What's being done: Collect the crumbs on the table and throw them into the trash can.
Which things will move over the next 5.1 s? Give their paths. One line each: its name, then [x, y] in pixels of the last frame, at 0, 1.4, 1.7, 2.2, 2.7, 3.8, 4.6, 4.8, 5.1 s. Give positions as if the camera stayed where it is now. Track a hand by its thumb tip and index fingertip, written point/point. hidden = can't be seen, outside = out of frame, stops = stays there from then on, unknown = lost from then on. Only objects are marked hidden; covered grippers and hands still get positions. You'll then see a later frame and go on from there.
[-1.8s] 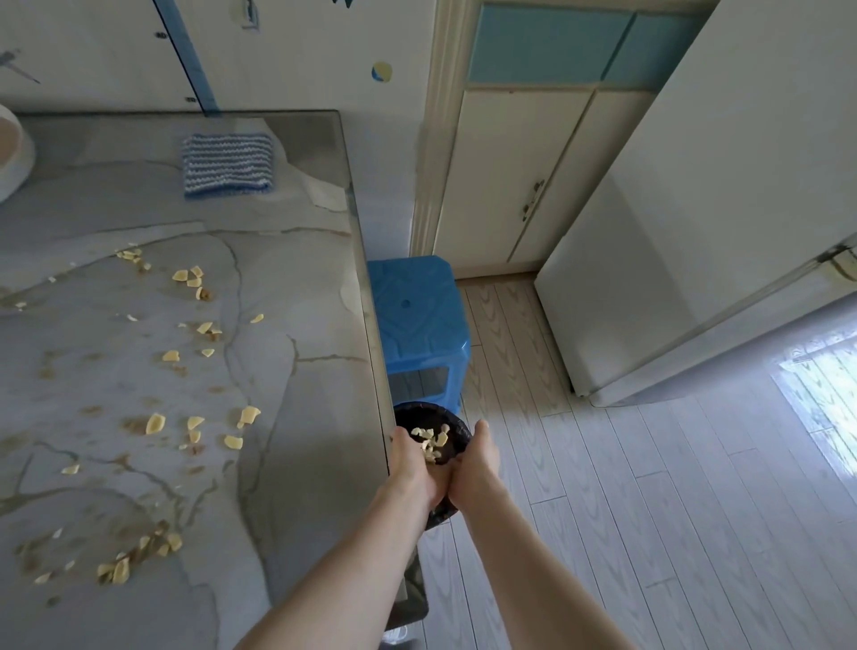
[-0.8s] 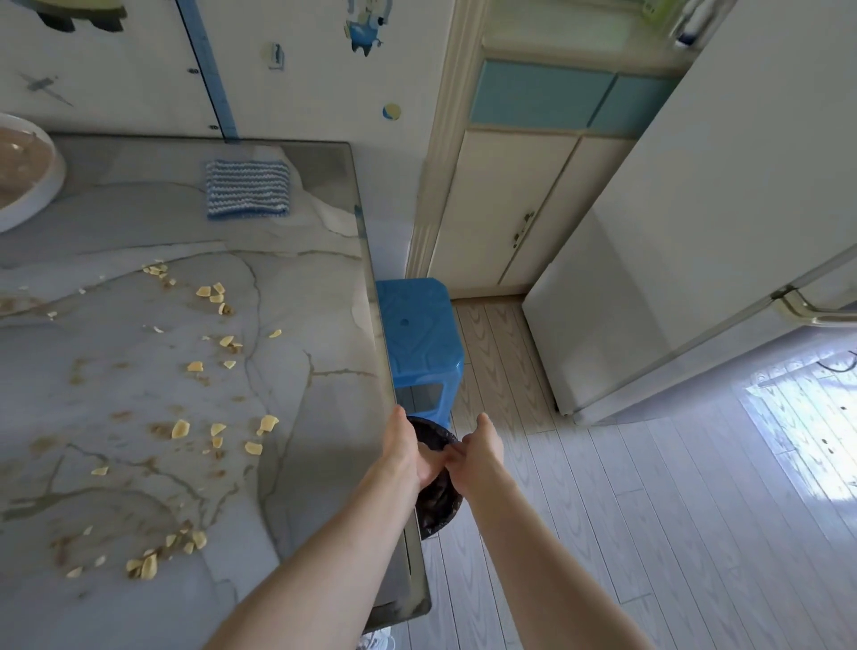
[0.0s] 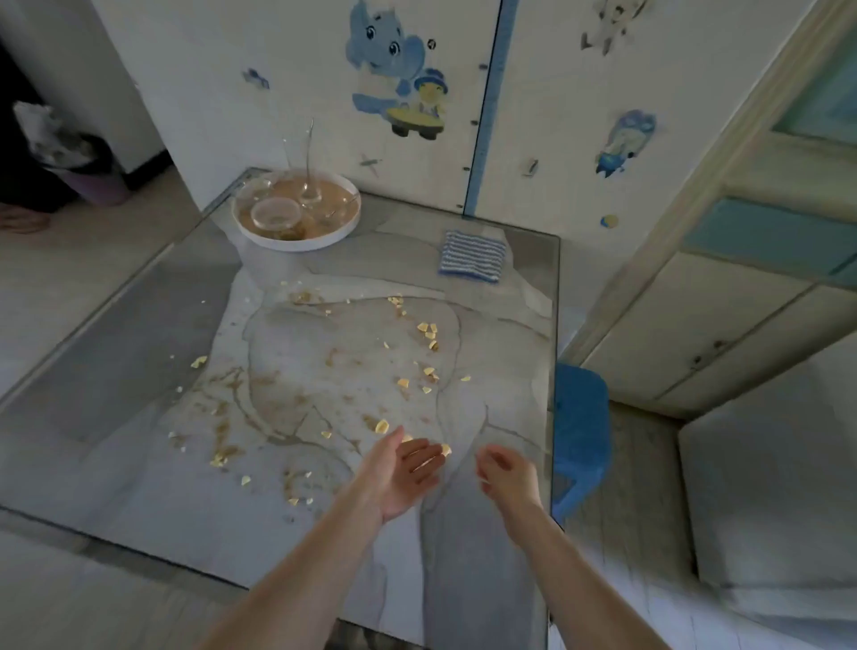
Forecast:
handful of yellow crumbs: hidden [356, 459] [335, 451] [345, 456] [322, 449] [281, 490] [287, 477] [283, 478] [315, 462]
left hand: [407, 428]/[433, 441] [349, 428]/[369, 433] [331, 419]/[348, 421] [342, 420]/[362, 421] [312, 420]/[332, 421] [268, 463]/[284, 468] [269, 452]/[282, 455] [267, 452]/[279, 457] [300, 435]/[310, 438]
right hand: [480, 458]/[474, 460] [367, 424]/[367, 420] [395, 448]/[397, 435] [338, 425]/[335, 419] [368, 419]/[373, 421] [330, 503]/[332, 512] [326, 510]/[322, 512] [335, 510]/[331, 518] [307, 444]/[307, 438]

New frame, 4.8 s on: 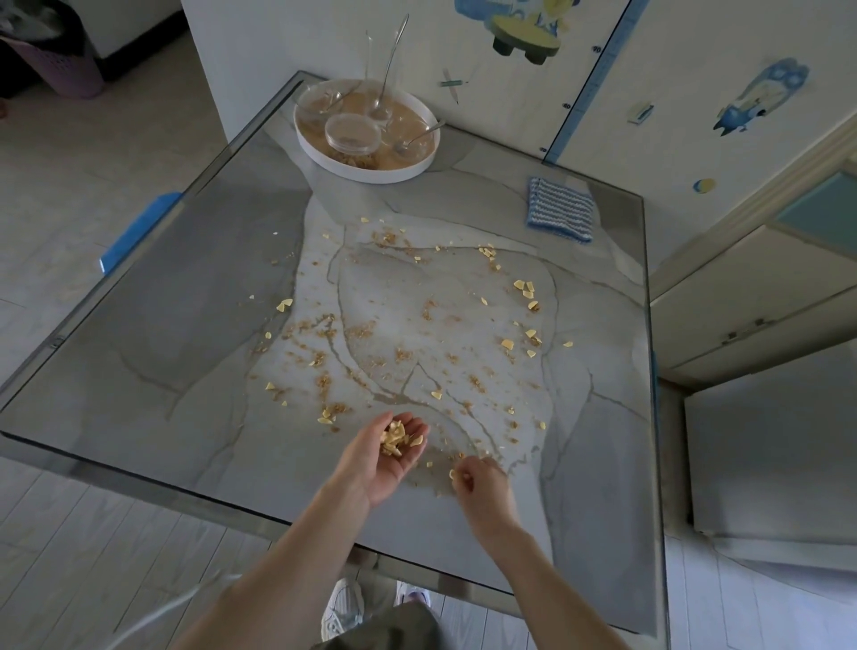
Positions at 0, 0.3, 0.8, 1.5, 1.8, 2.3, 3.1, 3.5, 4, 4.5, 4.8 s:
handful of yellow crumbs: [396, 438] [432, 423] [483, 330] [478, 321] [486, 318] [490, 310] [501, 315] [495, 297] [487, 298] [491, 300] [478, 300]
left hand: [397, 414]/[416, 420] [431, 398]/[451, 403] [482, 313]/[501, 314] [475, 304]/[495, 306] [482, 300]/[502, 303] [492, 294]/[508, 296] [503, 298]/[520, 299] [493, 282]/[510, 282] [487, 282]/[502, 283] [489, 282]/[504, 283] [476, 282]/[493, 282]
right hand: [459, 475]/[453, 482] [453, 410]/[453, 404] [551, 342]/[550, 342] [518, 337]/[513, 340] [525, 311]/[528, 309] [525, 310]/[529, 291] [516, 304]/[508, 301] [521, 283]/[526, 271] [523, 295]/[524, 294] [514, 280]/[513, 281] [507, 338]/[507, 333]

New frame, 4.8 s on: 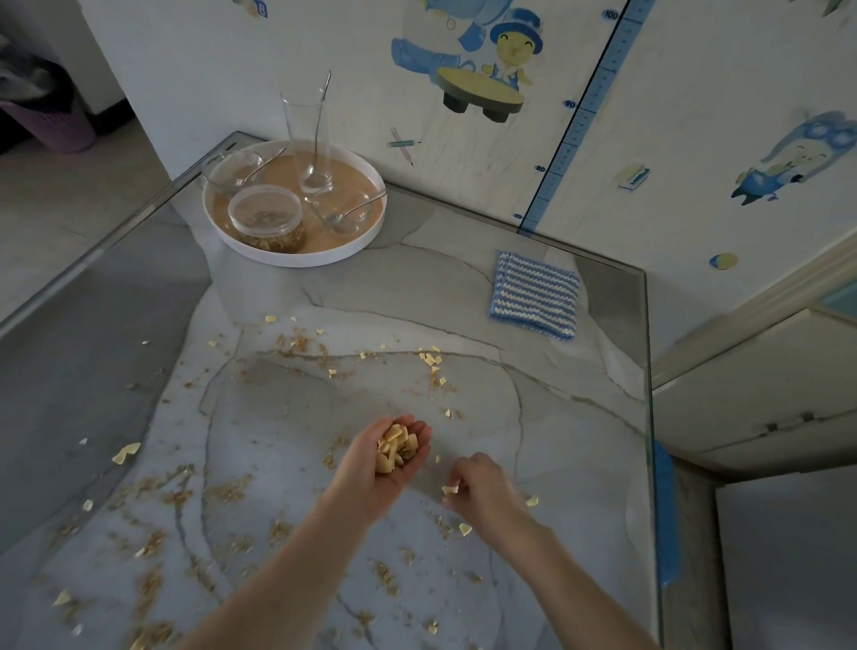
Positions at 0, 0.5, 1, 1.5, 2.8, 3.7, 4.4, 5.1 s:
handful of yellow crumbs: [395, 448] [388, 424] [373, 424] [409, 450] [269, 532] [145, 632] [55, 649] outside
left hand: [398, 417]/[416, 421] [391, 396]/[410, 398] [376, 395]/[395, 397] [415, 421]/[431, 425] [280, 490]/[297, 499] [165, 580]/[178, 593] [74, 589]/[86, 602] [25, 597]/[32, 608]
right hand: [443, 491]/[446, 480] [441, 369]/[440, 361] [438, 370]/[432, 371] [448, 426]/[440, 417] [348, 510]/[336, 508] [168, 617]/[164, 597] [190, 637]/outside outside

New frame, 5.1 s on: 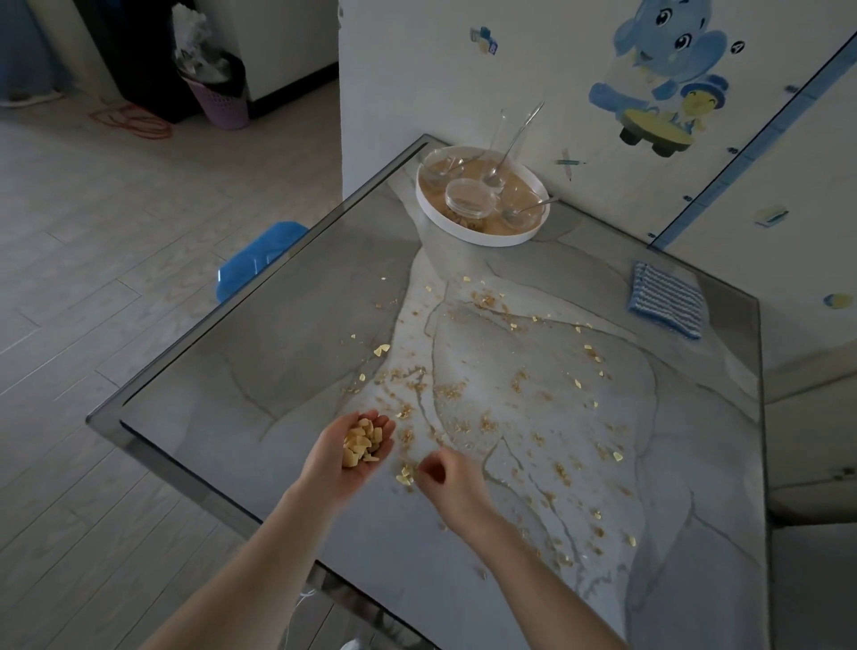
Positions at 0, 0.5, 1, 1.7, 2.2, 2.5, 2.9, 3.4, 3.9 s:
handful of yellow crumbs: [362, 442] [337, 384] [335, 355] [432, 320] [447, 310] [454, 317] [521, 331] [766, 509] outside
left hand: [365, 414]/[380, 417] [335, 359]/[350, 357] [333, 332]/[347, 329] [432, 299]/[446, 298] [449, 290]/[463, 291] [454, 297]/[469, 299] [524, 310]/[541, 307] [789, 482]/[816, 491] outside
right hand: [418, 468]/[418, 476] [402, 348]/[401, 348] [381, 348]/[382, 345] [479, 287]/[478, 289] [484, 296]/[481, 300] [491, 283]/[489, 290] [545, 299]/[538, 295] [808, 498]/[786, 483] outside

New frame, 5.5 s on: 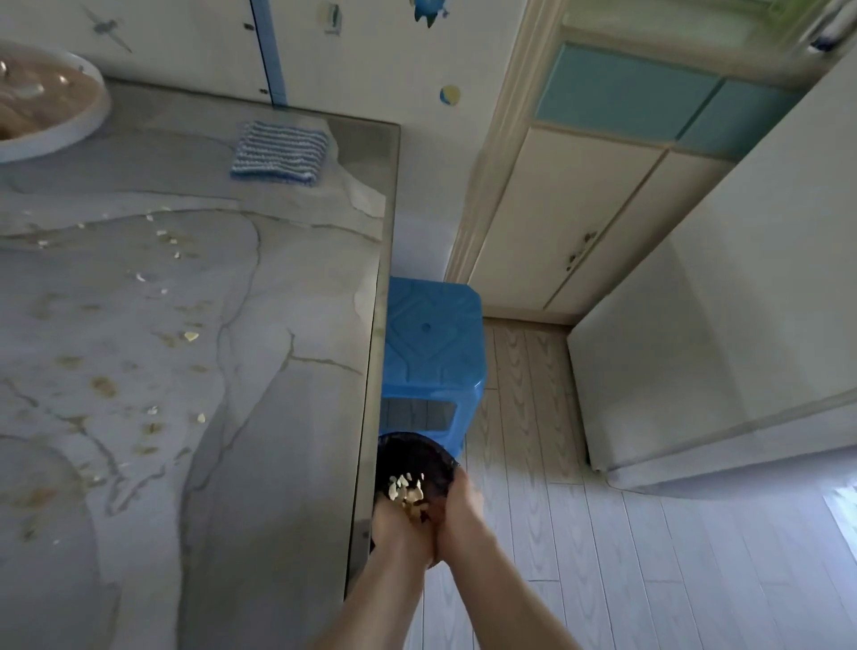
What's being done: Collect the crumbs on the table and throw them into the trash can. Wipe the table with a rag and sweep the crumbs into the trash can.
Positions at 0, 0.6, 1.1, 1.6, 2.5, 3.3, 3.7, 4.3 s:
blue and white striped rag: [280, 153] [280, 153] [280, 153] [280, 153] [278, 151] [187, 181] [2, 118] outside
right hand: [448, 468]/[429, 478] [462, 450]/[452, 461] [394, 383]/[405, 381] [186, 213]/[166, 202] [289, 178]/[293, 157] [168, 124]/[168, 133] [93, 35]/[70, 26] outside

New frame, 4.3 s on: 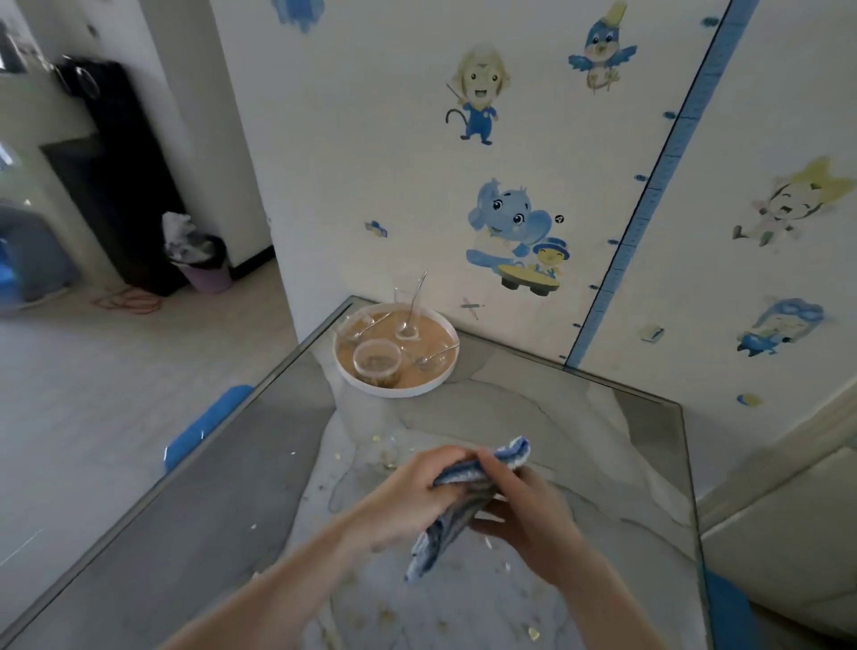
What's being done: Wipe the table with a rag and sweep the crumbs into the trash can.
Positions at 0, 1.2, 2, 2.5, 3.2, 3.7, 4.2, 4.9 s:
blue and white striped rag: [462, 499] [359, 466] [278, 390] [278, 427] [393, 581] [399, 522] [345, 398] [420, 516]
fine brown crumbs: [382, 563] [382, 563] [382, 563] [382, 563] [398, 619] [404, 631] stops
left hand: [469, 476]/[496, 460] [312, 403]/[331, 381] [262, 391]/[253, 384] [266, 444]/[292, 418] [378, 604]/[395, 585] [382, 514]/[390, 517] [319, 403]/[341, 389] [413, 531]/[430, 511]
right hand: [474, 453]/[465, 459] [358, 449]/[366, 435] [288, 389]/[290, 381] [307, 432]/[291, 426] [432, 572]/[409, 577] [408, 540]/[408, 517] [351, 401]/[347, 397] [447, 522]/[431, 522]

